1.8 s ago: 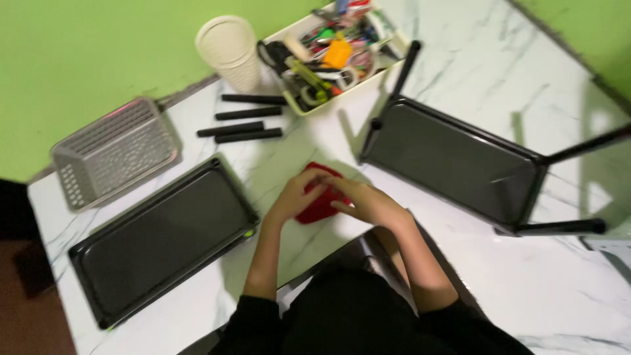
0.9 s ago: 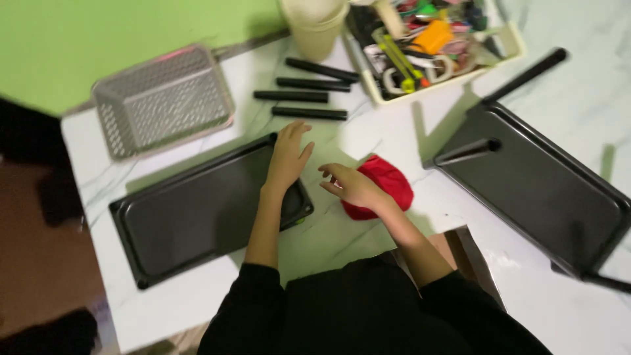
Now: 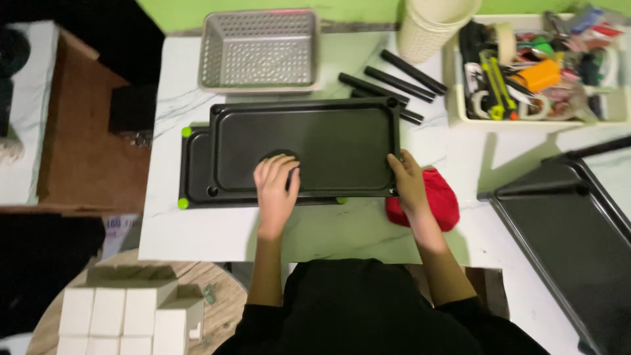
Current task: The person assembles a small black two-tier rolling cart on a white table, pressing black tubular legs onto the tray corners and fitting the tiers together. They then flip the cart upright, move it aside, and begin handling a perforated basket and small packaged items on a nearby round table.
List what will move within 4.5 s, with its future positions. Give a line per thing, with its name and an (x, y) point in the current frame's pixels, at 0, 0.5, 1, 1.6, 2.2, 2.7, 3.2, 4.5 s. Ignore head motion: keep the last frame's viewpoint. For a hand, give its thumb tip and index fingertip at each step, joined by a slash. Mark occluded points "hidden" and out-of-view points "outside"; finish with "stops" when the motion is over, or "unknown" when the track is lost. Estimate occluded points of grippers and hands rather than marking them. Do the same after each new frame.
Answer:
black plastic tray: (304, 150) (446, 164) outside outside outside outside outside outside
left hand: (296, 170)/(294, 163) (317, 154)/(298, 132) (436, 137)/(448, 114) (601, 147)/(622, 129) (601, 147)/(622, 127) (591, 146)/(615, 130) (588, 157)/(609, 137) (578, 154)/(601, 131)
right hand: (390, 157)/(386, 151) (525, 218)/(525, 206) outside outside outside outside outside outside

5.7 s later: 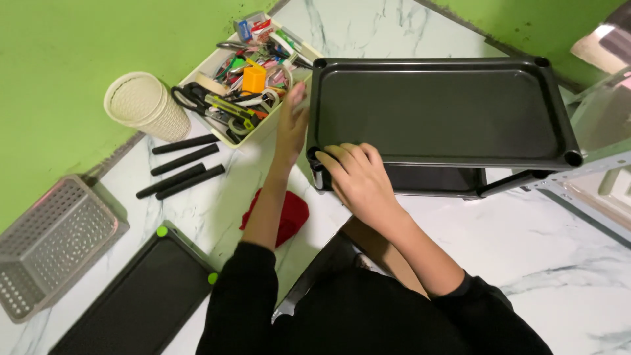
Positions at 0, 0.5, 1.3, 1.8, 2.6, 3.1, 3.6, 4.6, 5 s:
black plastic tray: (440, 111) (443, 110) (457, 107) (444, 104) (440, 100) (425, 98) (433, 89) (430, 72) (420, 77)
black tray with four legs: (419, 178) (419, 178) (419, 178) (419, 178) (419, 178) (407, 159) (441, 155) (431, 139) (431, 142)
left hand: (307, 108)/(300, 85) (320, 79)/(321, 67) (322, 93)/(318, 78) (325, 146)/(334, 162) (312, 141)/(299, 121) (450, 172)/(465, 142) (458, 142)/(476, 126) (527, 188)/(547, 152) (524, 177)/(540, 154)
right hand: (335, 177)/(321, 153) (318, 81)/(316, 56) (320, 65)/(325, 47) (300, 156)/(310, 152) (320, 151)/(317, 131) (541, 106)/(563, 87) (521, 159)/(587, 101) (527, 99)/(569, 68) (507, 85)/(532, 63)

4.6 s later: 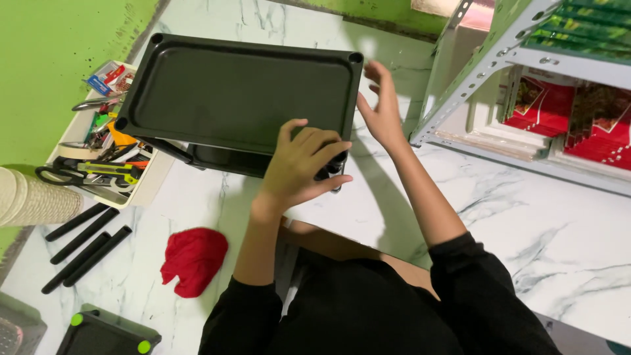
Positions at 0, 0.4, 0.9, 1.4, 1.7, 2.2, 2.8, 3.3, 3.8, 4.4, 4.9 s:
black plastic tray: (245, 97) (244, 102) (242, 103) (245, 101) (245, 101) (247, 104) (242, 103) (245, 105) (241, 106) (239, 109) (237, 113)
left hand: (350, 179)/(346, 145) (350, 168)/(348, 147) (344, 177)/(332, 150) (343, 187)/(316, 168) (340, 176)/(327, 153) (340, 178)/(334, 158) (340, 182)/(333, 162) (333, 172)/(340, 172) (330, 176)/(339, 172) (325, 182)/(332, 170) (328, 183)/(330, 171)
right hand: (357, 93)/(373, 61) (341, 84)/(352, 61) (356, 121)/(364, 103) (346, 159)/(352, 135) (344, 160)/(350, 137) (339, 162)/(350, 138) (335, 169)/(328, 151) (340, 169)/(329, 152) (336, 167)/(323, 164) (333, 173)/(322, 171) (335, 179)/(326, 179)

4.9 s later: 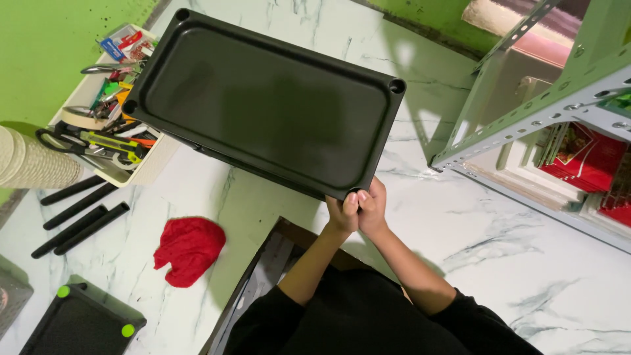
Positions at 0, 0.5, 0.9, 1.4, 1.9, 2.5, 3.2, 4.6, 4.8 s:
black plastic tray: (264, 103) (268, 104) (283, 99) (352, 72) (343, 69) (339, 73) (343, 63) (322, 99) (332, 98)
black tray with four legs: (266, 173) (267, 174) (303, 177) (344, 181) (318, 181) (321, 177) (317, 171) (333, 181) (335, 178)
left hand: (353, 194)/(356, 180) (355, 193)/(361, 198) (345, 203)/(345, 213) (271, 138)/(291, 140) (353, 182)/(357, 182) (377, 167)/(378, 165) (371, 166)/(373, 164) (192, 164)/(204, 156) (211, 133)/(199, 122)
right hand: (361, 192)/(350, 187) (412, 154)/(392, 146) (428, 99)/(400, 93) (417, 148)/(396, 131) (386, 155)/(368, 166) (386, 156)/(368, 175) (384, 156)/(363, 171) (464, 111)/(436, 136) (463, 142)/(445, 153)

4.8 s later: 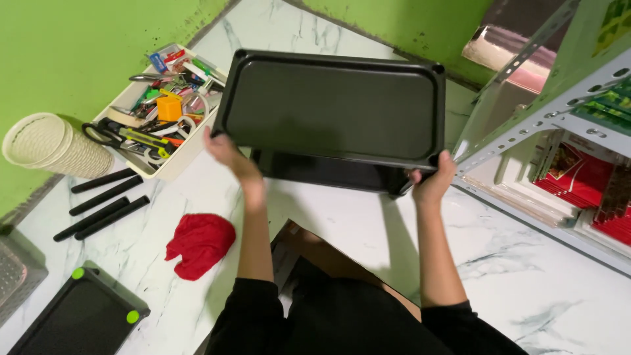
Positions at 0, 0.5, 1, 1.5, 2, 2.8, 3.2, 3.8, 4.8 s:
black plastic tray: (332, 108) (326, 84) (318, 81) (314, 84) (290, 96) (306, 93) (303, 97) (303, 96) (311, 106)
black tray with four legs: (330, 173) (303, 140) (297, 140) (291, 142) (330, 186) (304, 192) (301, 195) (302, 198) (293, 133)
left hand: (223, 134)/(213, 126) (370, 174)/(369, 161) (355, 170)/(362, 159) (351, 172)/(358, 163) (275, 181)/(286, 191) (336, 201)/(340, 202) (351, 175)/(350, 161) (354, 176)/(354, 166) (345, 206)/(343, 191)
right hand: (447, 151)/(432, 163) (379, 167)/(371, 178) (373, 168)/(362, 156) (384, 168)/(367, 168) (405, 139)/(379, 136) (370, 159)/(353, 183) (374, 167)/(361, 180) (374, 168)/(355, 176) (360, 204)/(374, 186)

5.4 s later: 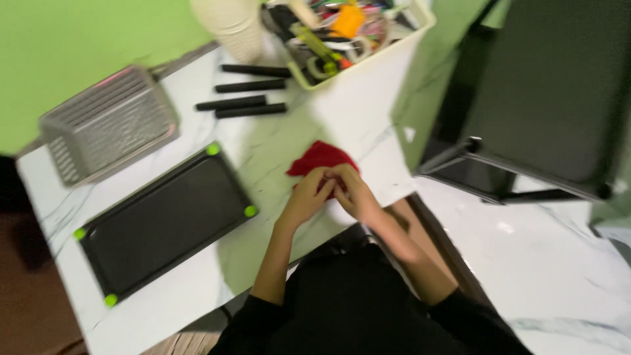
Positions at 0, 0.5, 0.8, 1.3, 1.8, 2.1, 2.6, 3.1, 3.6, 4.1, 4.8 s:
black plastic tray: (560, 84) (560, 84) (560, 84) (560, 84) (560, 84) (560, 84) (560, 84) (550, 67) (546, 83) (600, 95) (577, 118)
black tray with four legs: (468, 123) (468, 123) (468, 123) (468, 123) (468, 123) (468, 123) (468, 123) (468, 123) (465, 191) (496, 153) (484, 168)
black tube: (255, 70) (255, 70) (259, 80) (280, 121) (289, 115) stops
black tube: (250, 86) (250, 86) (252, 97) (276, 132) (285, 129) (290, 126) stops
black tube: (231, 104) (231, 104) (231, 104) (256, 143) (274, 140) stops
black tube: (250, 110) (250, 110) (250, 110) (268, 148) (288, 149) (306, 128) (462, 138) (549, 116) (576, 171) outside outside
left hand: (332, 181)/(332, 173) (262, 170)/(254, 155) (262, 159)/(256, 146) (262, 158)/(244, 141) (282, 166)/(277, 157) (286, 157)/(286, 150) (392, 164)/(398, 139) (458, 160)/(456, 125) (462, 185)/(473, 141) (510, 150)/(545, 133) (530, 192)/(562, 172)
right hand: (338, 183)/(334, 170) (258, 139)/(247, 103) (264, 128)/(249, 76) (288, 157)/(266, 116) (303, 154)/(290, 121) (317, 154)/(315, 128) (404, 152)/(415, 136) (494, 120)/(509, 119) (530, 157)/(545, 146) outside outside

